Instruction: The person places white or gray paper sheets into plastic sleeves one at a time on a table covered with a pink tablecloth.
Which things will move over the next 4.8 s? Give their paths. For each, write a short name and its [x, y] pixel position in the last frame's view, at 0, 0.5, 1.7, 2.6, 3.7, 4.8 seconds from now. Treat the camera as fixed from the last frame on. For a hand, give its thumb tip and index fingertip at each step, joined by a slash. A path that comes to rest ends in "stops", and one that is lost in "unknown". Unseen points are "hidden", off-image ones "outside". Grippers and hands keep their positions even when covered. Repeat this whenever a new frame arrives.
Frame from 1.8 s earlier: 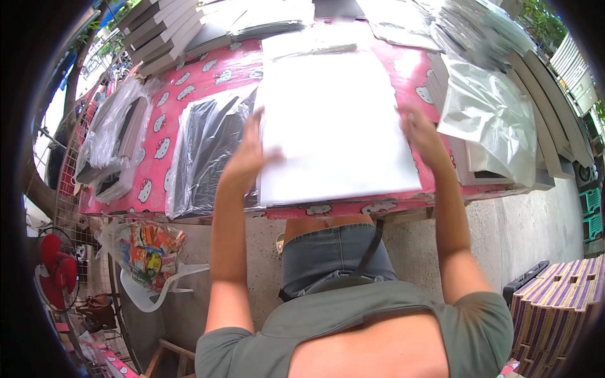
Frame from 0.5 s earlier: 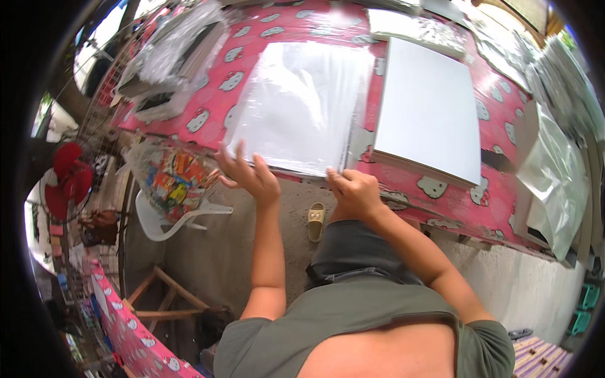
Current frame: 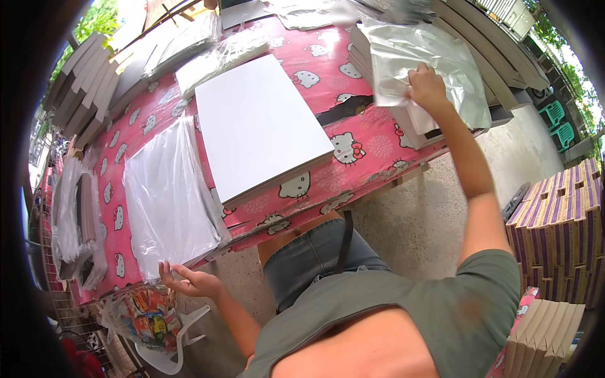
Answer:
white and gray paper sheet: [262, 124] [262, 124] [262, 124] [262, 124] [262, 124] [259, 146]
clear plastic sleeve: [427, 74] [420, 72] [269, 163] [279, 232] [317, 212] [296, 222]
left hand: [173, 266]/[164, 262] [178, 227]/[159, 221] [198, 124]/[200, 111] [219, 202]/[225, 199] [259, 245]/[261, 239] [244, 216]/[236, 213]
right hand: [402, 84]/[408, 75] [436, 43]/[430, 44] [266, 93]/[268, 96] [335, 208]/[323, 205] [348, 180]/[337, 173] [342, 158]/[347, 162]

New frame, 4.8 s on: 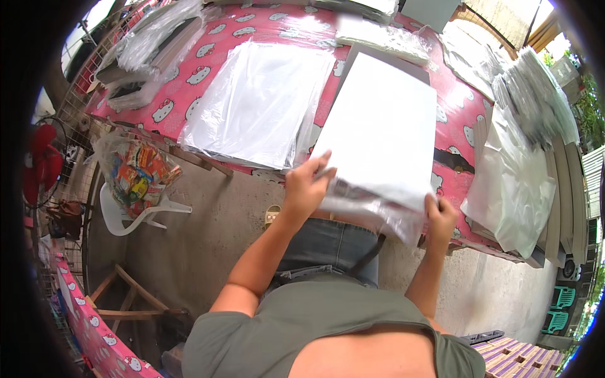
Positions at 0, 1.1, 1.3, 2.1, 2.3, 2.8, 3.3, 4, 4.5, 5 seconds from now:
white and gray paper sheet: [382, 130] [420, 41] [417, 36] [358, 190] [351, 167] [251, 99] [270, 96] stops
clear plastic sleeve: [373, 208] [426, 34] [422, 30] [362, 187] [353, 166] [256, 100] [275, 97] stops
clear plastic sleeve: [510, 184] [510, 184] [510, 184] [510, 184] [510, 184] [510, 184] [510, 184] [506, 182] [501, 161] [384, 134]
left hand: [334, 168]/[329, 159] [364, 32]/[354, 33] [354, 23]/[340, 7] [268, 238]/[268, 217] [248, 196]/[253, 187] [179, 129]/[183, 120] [200, 137]/[198, 138] [320, 107]/[309, 85] [446, 148]/[440, 80] [380, 93]/[376, 83]
right hand: [430, 194]/[430, 200] [474, 102]/[471, 102] [477, 84]/[485, 81] [400, 286]/[408, 265] [377, 271]/[386, 244] [273, 169]/[284, 148] [359, 180]/[352, 165] [531, 182]/[527, 180] [526, 129]/[521, 123] [432, 131]/[433, 122]

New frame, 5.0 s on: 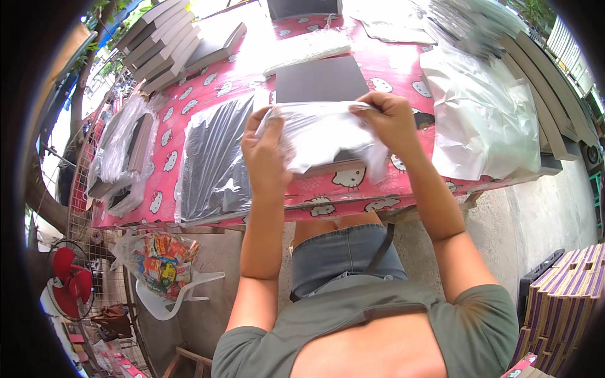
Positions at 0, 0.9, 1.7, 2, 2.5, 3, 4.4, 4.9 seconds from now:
gray and white paper sheet: [321, 87] [321, 87] [321, 87] [321, 87] [321, 87] [321, 87] [355, 141] [354, 135]
clear plastic sleeve: [326, 137] [337, 153] [338, 162] [328, 204] [360, 199] [383, 203] [334, 205] [336, 173]
left hand: [284, 113]/[280, 106] [283, 143]/[283, 138] [327, 170]/[328, 165] [287, 191]/[295, 186] [301, 220]/[310, 201] [295, 206]/[299, 200] [275, 193]/[270, 193] [235, 159]/[233, 137]
right hand: [353, 112]/[351, 104] [378, 103]/[380, 107] [408, 115]/[405, 120] [405, 217]/[388, 215] [396, 177]/[390, 181] [412, 172]/[405, 171] [394, 195]/[395, 183] [435, 143]/[419, 136]

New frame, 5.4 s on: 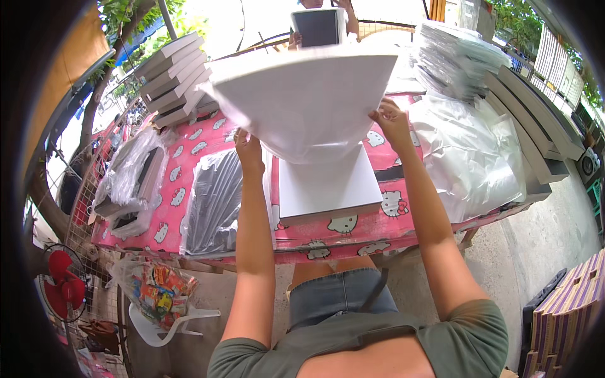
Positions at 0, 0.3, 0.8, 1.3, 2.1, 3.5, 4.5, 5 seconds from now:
gray and white paper sheet: [307, 106] [321, 121] [333, 252] [328, 237] [227, 201] stops
clear plastic sleeve: [304, 99] [317, 91] [327, 202] [329, 237] [230, 199] stops
clear plastic sleeve: [468, 156] [468, 156] [468, 156] [468, 156] [468, 156] [449, 155] [319, 160] [286, 169]
clear plastic sleeve: hidden hidden hidden hidden hidden [496, 157] [489, 133] [475, 148]
left hand: [251, 122]/[255, 120] [265, 123]/[256, 112] [286, 239]/[264, 211] [271, 304]/[268, 286] [213, 247]/[210, 238] [425, 165]/[411, 133] [254, 147]/[265, 144] [267, 145]/[283, 141]
right hand: [371, 107]/[373, 106] [372, 109]/[386, 91] [395, 227]/[388, 201] [407, 310]/[396, 292] [259, 259]/[260, 244] [453, 153]/[450, 147] [556, 115]/[555, 117] [454, 153]/[459, 122]

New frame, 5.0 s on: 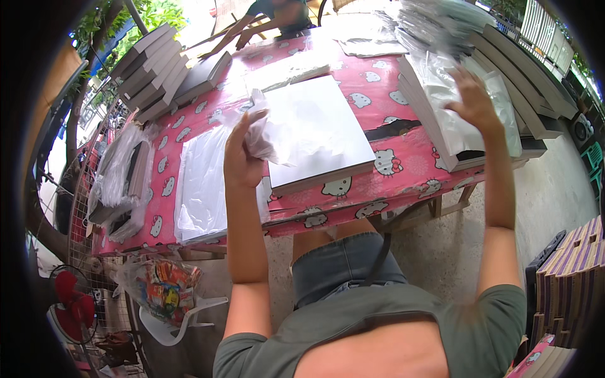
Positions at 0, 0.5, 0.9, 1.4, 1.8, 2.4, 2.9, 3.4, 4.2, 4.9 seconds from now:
white and gray paper sheet: [315, 129] [315, 129] [315, 129] [315, 129] [315, 129] [315, 129] [315, 129] [315, 129] [331, 168] [303, 61]
clear plastic sleeve: [274, 137] [252, 147] [286, 134] [325, 143] [360, 169] [328, 290] [337, 274] [355, 235] [340, 227] [279, 32]
left hand: [251, 112]/[267, 108] [223, 133]/[222, 125] [260, 124]/[262, 116] [270, 124]/[271, 128] [295, 147]/[294, 151] [268, 255]/[286, 245] [293, 256]/[297, 252] [303, 247]/[305, 243] [273, 225]/[271, 217] [201, 48]/[204, 47]
right hand: [447, 107]/[450, 76] [281, 122]/[286, 121] [313, 117]/[327, 109] [355, 131]/[361, 127] [398, 147]/[405, 143] [388, 277]/[384, 263] [402, 240]/[384, 234] [399, 212]/[389, 207] [386, 208]/[382, 201] [365, 17]/[364, 18]

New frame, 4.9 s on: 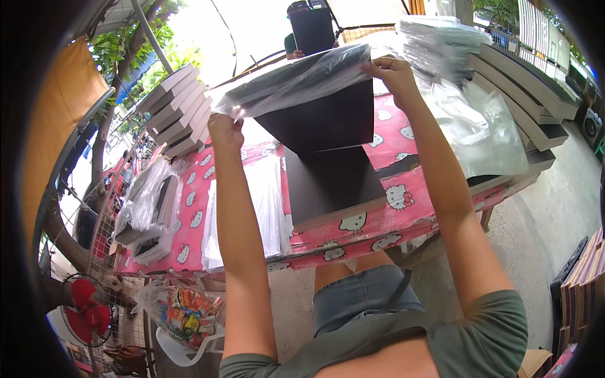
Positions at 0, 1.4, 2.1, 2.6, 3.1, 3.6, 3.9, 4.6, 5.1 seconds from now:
white and gray paper sheet: [317, 109] [344, 228] [254, 207] [251, 213] stops
clear plastic sleeve: [293, 83] [341, 218] [255, 205] [255, 211] stops
clear plastic sleeve: [473, 128] [473, 128] [473, 128] [473, 128] [465, 132] [444, 130] [370, 197] [314, 172] [337, 182]
clear plastic sleeve: hidden hidden hidden hidden hidden hidden [369, 189] [504, 50] [455, 138]
left hand: [227, 96]/[230, 96] [289, 282]/[278, 261] [213, 244]/[200, 236] [263, 212]/[252, 198] outside [279, 282]/[258, 246] [351, 166]/[353, 160] [270, 201]/[277, 197] [329, 184]/[326, 178]
right hand: [365, 64]/[365, 64] [418, 261]/[407, 247] [288, 254]/[286, 251] [477, 135]/[477, 127] [460, 100]/[465, 93] [419, 114]/[420, 110] [374, 150]/[367, 139] [495, 81]/[501, 77] [366, 186]/[349, 140]

